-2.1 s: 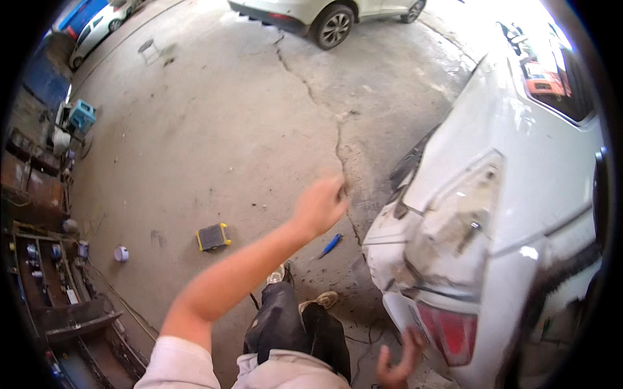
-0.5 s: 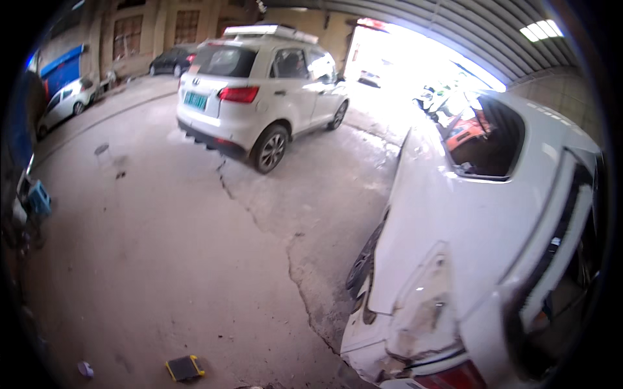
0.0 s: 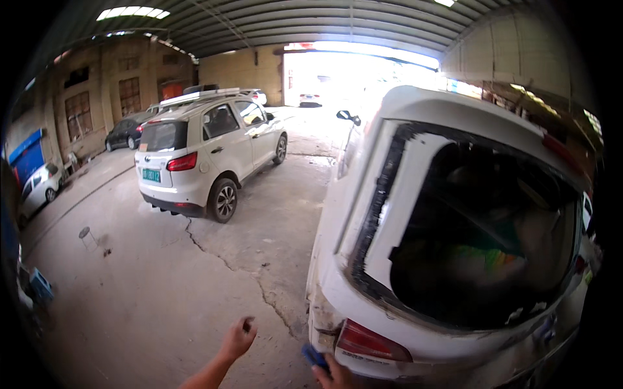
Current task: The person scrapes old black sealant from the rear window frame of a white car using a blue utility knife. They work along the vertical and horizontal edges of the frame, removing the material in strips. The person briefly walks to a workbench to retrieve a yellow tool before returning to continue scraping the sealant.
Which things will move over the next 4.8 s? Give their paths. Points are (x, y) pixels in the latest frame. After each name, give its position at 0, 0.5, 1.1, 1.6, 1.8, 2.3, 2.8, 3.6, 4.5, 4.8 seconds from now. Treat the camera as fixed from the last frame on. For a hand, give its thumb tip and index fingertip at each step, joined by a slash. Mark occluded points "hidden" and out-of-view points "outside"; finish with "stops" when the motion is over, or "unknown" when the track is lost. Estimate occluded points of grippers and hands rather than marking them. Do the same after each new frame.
blue utility knife: (315, 358) (418, 295) (410, 249) (402, 237) (397, 229) (390, 230) (397, 255) (392, 250) (383, 242) (391, 254)
black sealant strip: (374, 209) (374, 209) (380, 182) (371, 178) (370, 178) (374, 180) stops
left hand: (256, 328)/(252, 321) (376, 203)/(352, 191) (380, 205)/(366, 204) (366, 209)/(358, 207) (363, 210)/(359, 206) (367, 211)/(365, 208) (368, 209)/(368, 207) (366, 210)/(366, 209) (369, 209)/(369, 210) (370, 207)/(370, 208)
right hand: (316, 370)/(322, 355) (414, 314)/(419, 289) (407, 267)/(414, 247) (402, 265)/(403, 237) (399, 261)/(399, 232) (398, 265)/(390, 237) (402, 286)/(397, 258) (398, 285)/(394, 256) (392, 274)/(389, 246) (398, 284)/(394, 256)

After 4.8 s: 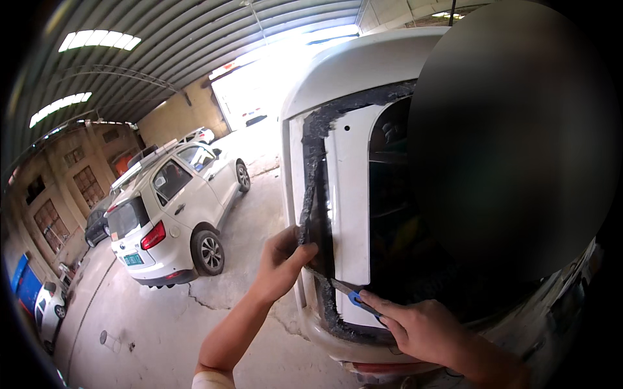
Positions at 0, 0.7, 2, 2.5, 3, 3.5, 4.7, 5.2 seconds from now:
blue utility knife: (362, 302) (396, 294) (380, 287) (387, 288) (386, 296) (393, 300) (390, 313) (398, 301)
black sealant strip: (308, 203) (312, 213) (305, 214) (310, 214) (312, 217) (307, 219) (306, 223) (309, 217)
left hand: (315, 246)/(317, 245) (322, 255)/(321, 247) (312, 260)/(312, 257) (318, 259)/(316, 253) (318, 259)/(318, 260) (316, 261)/(315, 259) (310, 269)/(312, 264) (314, 266)/(318, 262)
right hand: (388, 324)/(370, 294) (420, 297)/(417, 280) (390, 263)/(381, 290) (401, 272)/(391, 291) (383, 280)/(380, 300) (406, 283)/(398, 304) (392, 300)/(387, 317) (410, 284)/(399, 303)

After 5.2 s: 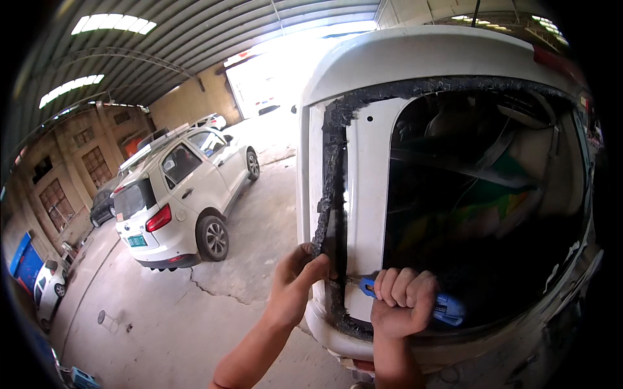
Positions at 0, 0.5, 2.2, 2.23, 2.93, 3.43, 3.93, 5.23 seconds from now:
blue utility knife: (409, 299) (397, 305) (399, 309) (403, 313) (402, 302) (428, 314) (427, 303) (400, 310)
left hand: (325, 257)/(329, 253) (323, 266)/(327, 263) (321, 271)/(326, 275) (320, 271)/(325, 276) (328, 273)/(335, 274) (321, 274)/(328, 276) (328, 272)/(337, 274) (325, 278)/(334, 284)
right hand: (422, 282)/(409, 300) (395, 288)/(388, 303) (403, 297)/(399, 313) (407, 300)/(404, 315) (403, 285)/(395, 303) (392, 304)/(395, 296) (400, 291)/(400, 288) (407, 296)/(402, 312)

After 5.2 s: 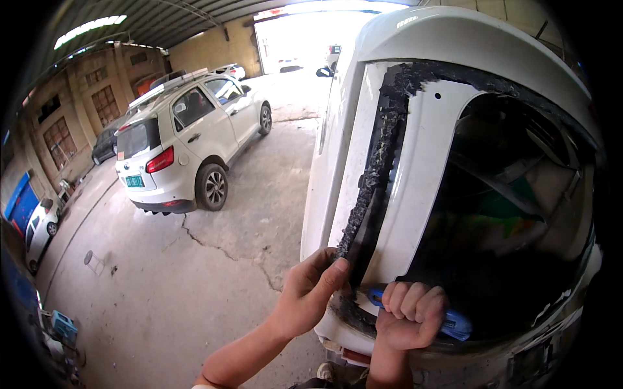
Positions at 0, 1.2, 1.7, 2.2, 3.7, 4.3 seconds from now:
blue utility knife: (419, 313) (439, 330) (411, 324) (431, 328) (430, 329) (414, 327)
left hand: (345, 261)/(351, 268) (348, 259)/(352, 266) (337, 262)/(339, 282) (341, 264)/(349, 272) (333, 276)/(347, 288) (328, 283)/(336, 301)
right hand: (431, 301)/(418, 315) (455, 328)/(442, 336) (401, 310)/(395, 323) (426, 321)/(418, 332) (448, 324)/(436, 336) (405, 313)/(403, 327)

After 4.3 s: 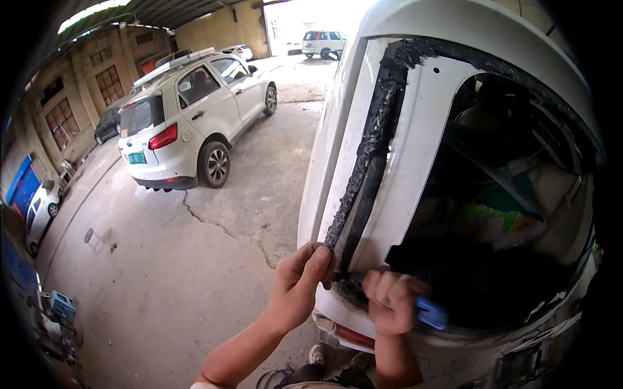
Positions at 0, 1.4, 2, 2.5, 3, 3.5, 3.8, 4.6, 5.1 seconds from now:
blue utility knife: (409, 302) (404, 298) (428, 295) (415, 298) (427, 289) (411, 292) (416, 294) (415, 289) (435, 309)
black sealant strip: (362, 161) (368, 173) (374, 168) (366, 178) (380, 169) (377, 181) stops
left hand: (324, 249)/(332, 270) (330, 266)/(338, 277) (337, 263)/(346, 272) (330, 271)/(339, 285) (340, 267)/(350, 265) (340, 278)/(350, 276) (337, 280)/(347, 286) (344, 283)/(353, 283) (349, 293)/(356, 297)
right hand: (400, 286)/(398, 303) (395, 282)/(395, 297) (444, 283)/(432, 299) (411, 283)/(410, 302) (430, 275)/(424, 293) (403, 275)/(404, 295) (405, 278)/(408, 296) (402, 272)/(406, 294) (432, 301)/(431, 314)

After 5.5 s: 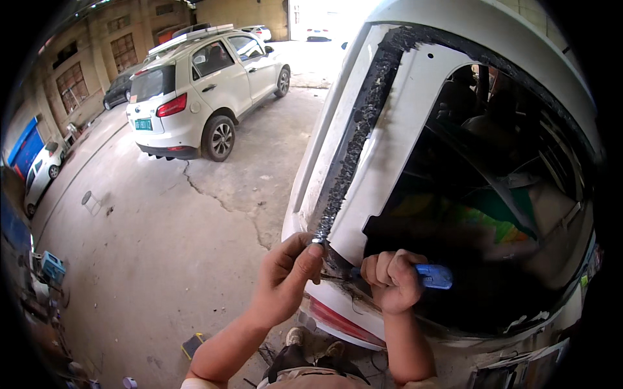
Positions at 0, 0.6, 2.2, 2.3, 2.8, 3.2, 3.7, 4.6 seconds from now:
blue utility knife: (403, 275) (404, 274) (459, 322) (459, 323) (473, 356) (482, 357) (498, 338) (415, 150)
black sealant strip: (352, 156) (350, 161) (325, 139) (325, 137) (346, 157) (332, 160) (326, 154) (302, 130)
left hand: (317, 247)/(326, 256) (318, 247)/(327, 252) (286, 213)/(291, 220) (277, 192)/(281, 201) (308, 201)/(308, 190) (299, 148)/(289, 155) (369, 122)/(349, 119) (364, 95)/(344, 101)
right hand: (393, 260)/(395, 279) (389, 260)/(391, 279) (483, 307)/(468, 326) (490, 310)/(473, 329) (502, 348)/(484, 343) (513, 360)/(488, 335) (493, 357)/(499, 330) (423, 180)/(437, 151)

